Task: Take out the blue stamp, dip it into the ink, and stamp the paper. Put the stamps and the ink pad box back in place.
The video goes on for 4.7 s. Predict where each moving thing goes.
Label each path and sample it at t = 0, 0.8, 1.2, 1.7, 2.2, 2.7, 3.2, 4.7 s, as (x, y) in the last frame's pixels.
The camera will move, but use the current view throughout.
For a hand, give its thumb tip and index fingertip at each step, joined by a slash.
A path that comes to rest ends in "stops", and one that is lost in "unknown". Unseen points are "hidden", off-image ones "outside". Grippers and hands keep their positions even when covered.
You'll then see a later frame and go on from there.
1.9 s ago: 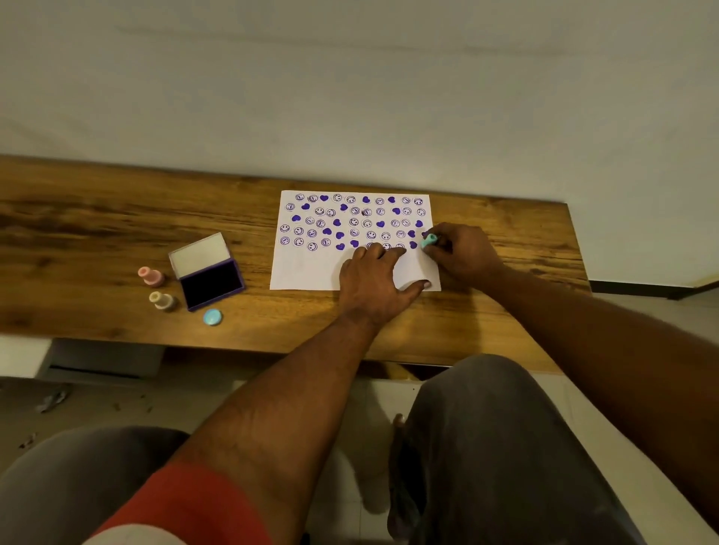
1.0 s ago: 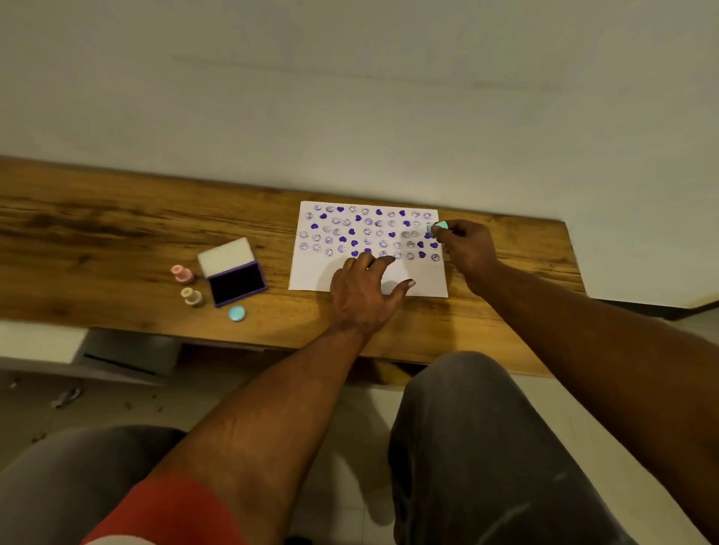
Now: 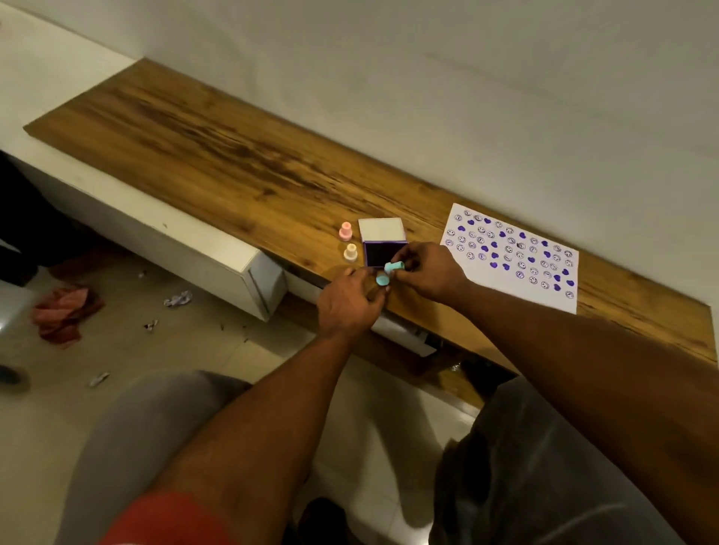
blue stamp: (393, 266) (388, 272) (383, 272) (381, 273) (336, 263) (331, 253) stops
purple ink pad box with white lid: (383, 242) (383, 242) (383, 242) (383, 242) (383, 242) (385, 244) (387, 246) (389, 260)
left hand: (387, 284)/(370, 268) (388, 280)/(376, 264) (385, 280)/(378, 271) (382, 278)/(375, 270) (340, 266)/(325, 260) (347, 271)/(323, 259) (390, 274)/(362, 262) (389, 275)/(362, 258)
right hand: (389, 271)/(394, 263) (386, 273)/(388, 265) (382, 273)/(386, 263) (379, 277)/(383, 266) (382, 266)/(382, 258) (373, 231)/(378, 209) (380, 241)/(380, 210) (389, 275)/(389, 252)

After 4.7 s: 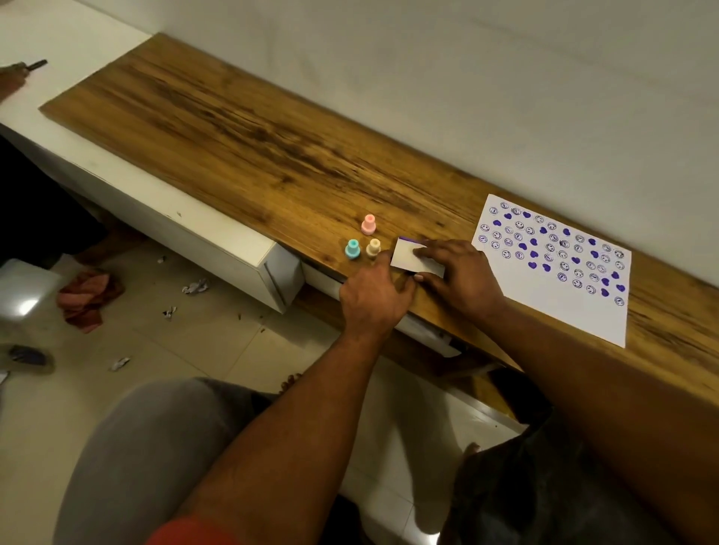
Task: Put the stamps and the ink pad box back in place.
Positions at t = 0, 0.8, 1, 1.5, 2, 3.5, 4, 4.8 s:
purple ink pad box with white lid: (416, 256) (422, 260) (422, 260) (423, 256) (424, 253) (429, 233) (454, 191) (458, 191)
left hand: (416, 275)/(386, 254) (411, 260)/(388, 252) (413, 260)/(389, 255) (414, 261)/(395, 270) (413, 270)/(404, 273) (438, 250)/(405, 243) (455, 261)/(425, 257) (455, 272)/(425, 233)
right hand: (416, 275)/(417, 248) (431, 281)/(444, 245) (432, 280)/(443, 245) (437, 269)/(439, 234) (413, 259)/(441, 245) (431, 257)/(432, 217) (454, 218)/(460, 181) (448, 210)/(467, 165)

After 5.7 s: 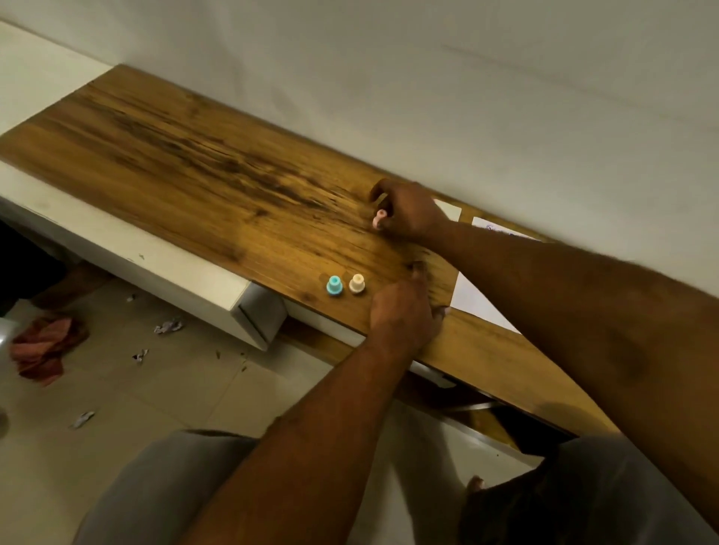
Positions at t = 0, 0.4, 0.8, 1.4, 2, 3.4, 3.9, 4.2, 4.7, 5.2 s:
purple ink pad box with white lid: (448, 212) (448, 212) (448, 212) (440, 221) stops
pink stamp: (380, 219) (412, 192) (415, 192) (415, 192) (413, 192) (423, 194) stops
pale yellow stamp: (357, 283) (357, 283) (357, 283) (357, 283) (357, 283) (370, 244) (416, 207) stops
left hand: (445, 303)/(416, 256) (447, 303)/(415, 253) (447, 303)/(413, 253) (445, 303)/(411, 253) (448, 302)/(413, 253) (445, 304)/(414, 281) (447, 303)/(411, 256) (447, 303)/(410, 255) (445, 302)/(410, 255) (432, 309)/(409, 297)
right hand: (376, 225)/(371, 201) (409, 198)/(414, 179) (417, 190)/(434, 174) (432, 246)/(450, 200) (406, 201)/(411, 170) (367, 247)/(363, 236) (412, 215)/(420, 196) (417, 215)/(424, 194) (430, 185)/(433, 177) (329, 282)/(318, 269)

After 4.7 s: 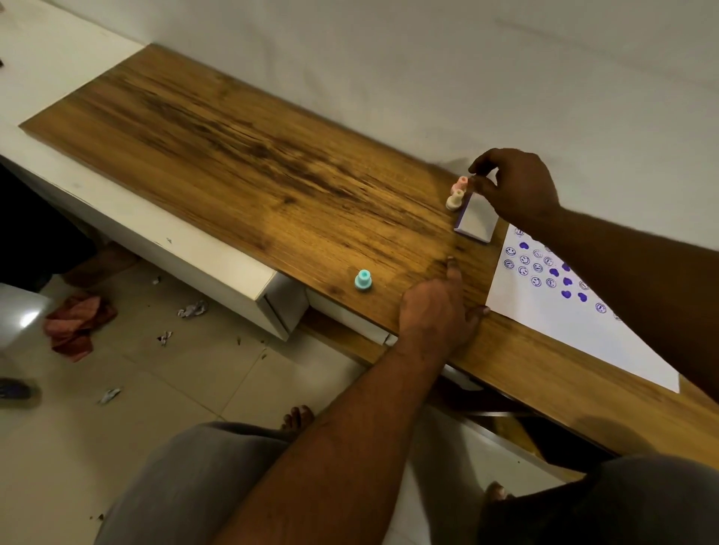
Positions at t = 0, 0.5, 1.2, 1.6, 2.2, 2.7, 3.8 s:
blue stamp: (363, 280) (362, 271) (450, 214) stops
left hand: (482, 303)/(446, 251) (467, 309)/(441, 295) (484, 301)/(448, 257) (484, 300)/(447, 251) (487, 302)/(448, 256) (504, 318)/(500, 283) (501, 312)/(488, 296)
right hand: (471, 176)/(474, 168) (360, 275)/(348, 261) (447, 223)/(443, 201) (480, 180)/(464, 170) (537, 224)/(529, 201) (708, 328)/(706, 315) (699, 327)/(687, 307)

